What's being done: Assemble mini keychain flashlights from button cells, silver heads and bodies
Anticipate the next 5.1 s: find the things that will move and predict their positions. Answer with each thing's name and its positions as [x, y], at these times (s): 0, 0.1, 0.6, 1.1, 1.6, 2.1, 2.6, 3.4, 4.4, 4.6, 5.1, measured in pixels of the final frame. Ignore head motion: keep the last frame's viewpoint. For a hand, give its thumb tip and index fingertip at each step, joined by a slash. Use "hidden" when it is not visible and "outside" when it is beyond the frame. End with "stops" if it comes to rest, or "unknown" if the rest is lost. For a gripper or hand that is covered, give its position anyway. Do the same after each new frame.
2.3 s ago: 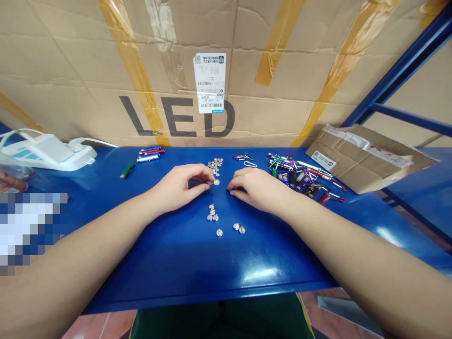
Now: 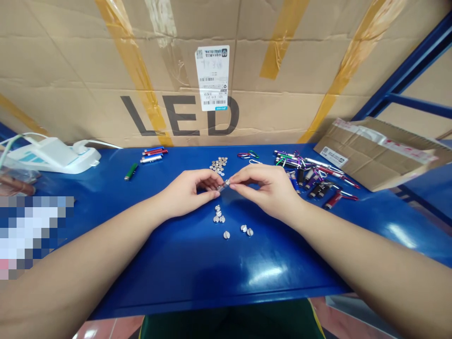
silver flashlight body: [219, 187] [219, 187] [215, 187] [212, 177] [214, 181] [218, 185] [215, 184] [216, 181] [222, 189] [224, 188] [229, 187]
silver flashlight head: [244, 228] [244, 228] [244, 228] [244, 228] [244, 228] [244, 228] [244, 228] hidden [229, 188] [229, 187] [233, 186]
left hand: [221, 194]/[223, 188] [222, 194]/[224, 188] [219, 192]/[219, 187] [213, 184]/[218, 166] [214, 188]/[219, 180] [217, 191]/[224, 185] [219, 192]/[222, 185] [218, 188]/[225, 177] [226, 192]/[231, 188] stops
right hand: [232, 184]/[230, 187] [233, 185]/[229, 189] [238, 179]/[230, 173] [229, 181]/[221, 171] [242, 188]/[241, 194] [230, 183]/[232, 189] [235, 184]/[228, 184] [241, 224]/[238, 229] [237, 188]/[236, 195] [235, 189]/[235, 196] [227, 180]/[233, 188]

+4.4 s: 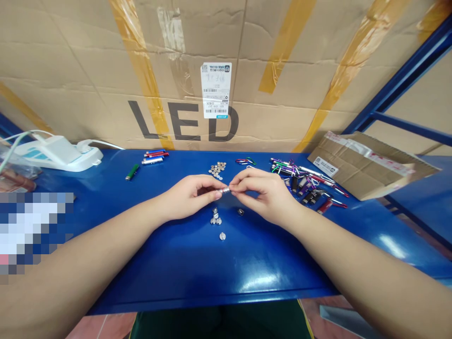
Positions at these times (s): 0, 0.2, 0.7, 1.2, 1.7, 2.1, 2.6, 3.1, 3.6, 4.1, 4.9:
silver flashlight body: [220, 191] [222, 191] [227, 190] [228, 189] [227, 190] [226, 192] [227, 197] [208, 174] [207, 179] [216, 180] [219, 182]
silver flashlight head: [227, 190] [227, 190] [230, 190] [231, 190] [231, 190] [230, 192] [230, 197] [211, 171] [210, 168] [221, 178] [223, 179]
silver carabiner clip: [256, 176] [256, 176] [256, 176] [256, 176] [256, 176] [256, 176] [256, 176] [256, 176] [255, 180] [244, 172] [235, 173]
left hand: [224, 194]/[229, 191] [225, 193]/[229, 192] [223, 192]/[230, 191] [223, 193]/[233, 190] [224, 193]/[233, 189] [225, 193]/[230, 195] [226, 196]/[231, 200] [212, 178]/[210, 172] [212, 171]/[214, 164] [224, 186]/[224, 176] [227, 187]/[226, 178]
right hand: [234, 191]/[233, 197] [232, 192]/[232, 198] [225, 184]/[231, 191] [228, 181]/[236, 202] [233, 188]/[243, 203] [231, 191]/[236, 201] [229, 194]/[237, 207] [263, 171]/[254, 172] [259, 179]/[256, 182] [241, 176]/[245, 171] [229, 184]/[234, 175]

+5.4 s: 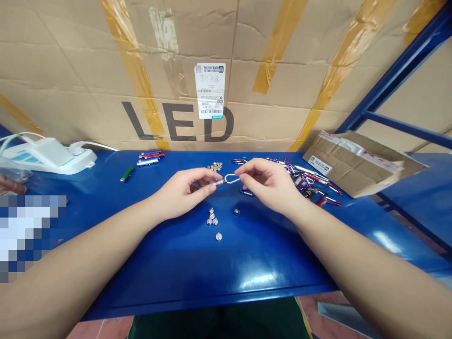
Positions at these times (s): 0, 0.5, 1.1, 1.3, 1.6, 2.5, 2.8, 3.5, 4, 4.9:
silver flashlight body: [216, 184] [276, 184] [271, 178] stops
green flashlight body: [127, 173] [127, 173] [127, 173] [127, 173] [127, 173] [130, 170] [148, 179] [208, 190] [202, 180] [186, 176]
silver flashlight head: [221, 182] [280, 178] hidden hidden hidden hidden hidden hidden hidden hidden
silver carabiner clip: [232, 178] [286, 170] [269, 167] [267, 169] hidden hidden hidden hidden hidden hidden
left hand: [218, 187]/[221, 179] [212, 192]/[217, 191] [213, 196]/[217, 196] [213, 196]/[217, 195] [212, 196]/[217, 196] [130, 171]/[121, 173] [148, 184]/[148, 182] [213, 195]/[214, 189] [205, 186]/[207, 173] [200, 185]/[205, 174]
right hand: [239, 176]/[236, 175] [283, 164]/[281, 166] [272, 165]/[270, 165] [272, 162]/[272, 163] [268, 174]/[264, 174] [256, 177]/[253, 175] [256, 177]/[254, 174] [233, 194]/[229, 197] [223, 190]/[218, 176] [211, 185]/[206, 181]

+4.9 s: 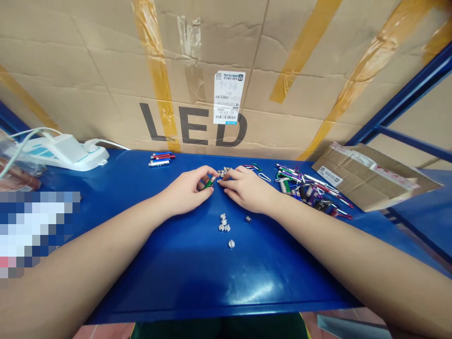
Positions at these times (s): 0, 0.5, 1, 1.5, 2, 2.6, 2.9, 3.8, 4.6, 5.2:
green flashlight body: [210, 183] [208, 185] [210, 189] [222, 193] [228, 193] [228, 196] [228, 196] [231, 198] [224, 191] [228, 189]
small button cell: hidden hidden [220, 193] [220, 193] [225, 193] [230, 193] [229, 195] hidden hidden hidden
left hand: [215, 190]/[218, 179] [212, 191]/[218, 179] [216, 193]/[221, 183] [220, 196]/[228, 189] [225, 196]/[230, 186] [226, 198]/[230, 194] [226, 198]/[229, 195] [220, 192]/[227, 199] [220, 191]/[224, 189] [223, 190]/[226, 188]
right hand: [223, 190]/[217, 186] [223, 197]/[225, 202] [236, 202]/[230, 208] [242, 205]/[240, 209] [240, 193]/[240, 193] [230, 196]/[236, 195] [230, 197]/[236, 195] [239, 198]/[231, 200] [229, 196]/[230, 197] [229, 193]/[231, 188]

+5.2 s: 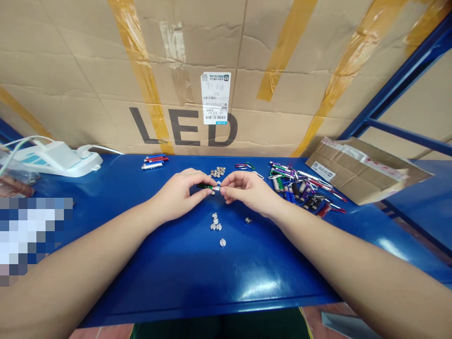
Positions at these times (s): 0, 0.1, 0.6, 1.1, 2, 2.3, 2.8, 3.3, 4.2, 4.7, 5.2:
green flashlight body: [210, 187] [210, 188] [210, 189] [211, 189] [218, 192] [218, 190] [216, 188] [215, 190] [215, 189] [214, 187] [213, 184]
small button cell: [218, 188] [218, 189] [230, 196] [229, 196] hidden hidden hidden hidden hidden hidden hidden
right hand: [217, 192]/[221, 187] [217, 191]/[223, 185] [233, 186]/[231, 185] [229, 196]/[224, 194] [218, 196]/[218, 192] [217, 195]/[222, 192] [218, 194]/[223, 189] [218, 194]/[223, 190] [221, 193]/[225, 189] [222, 195]/[218, 195] [225, 193]/[212, 188]

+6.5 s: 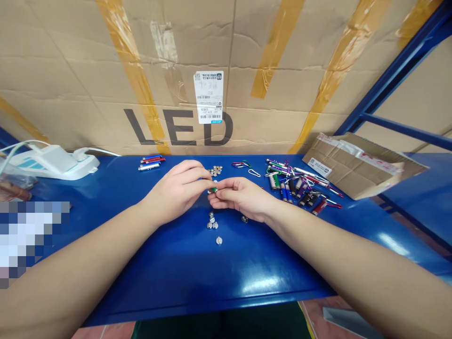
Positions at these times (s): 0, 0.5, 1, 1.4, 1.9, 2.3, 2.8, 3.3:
right hand: [214, 194]/[209, 190] [215, 186]/[222, 185] [219, 188]/[219, 190] [216, 191]/[216, 190] [215, 190]/[217, 186] [217, 192]/[209, 187] [219, 196]/[210, 192] [214, 191]/[222, 185]

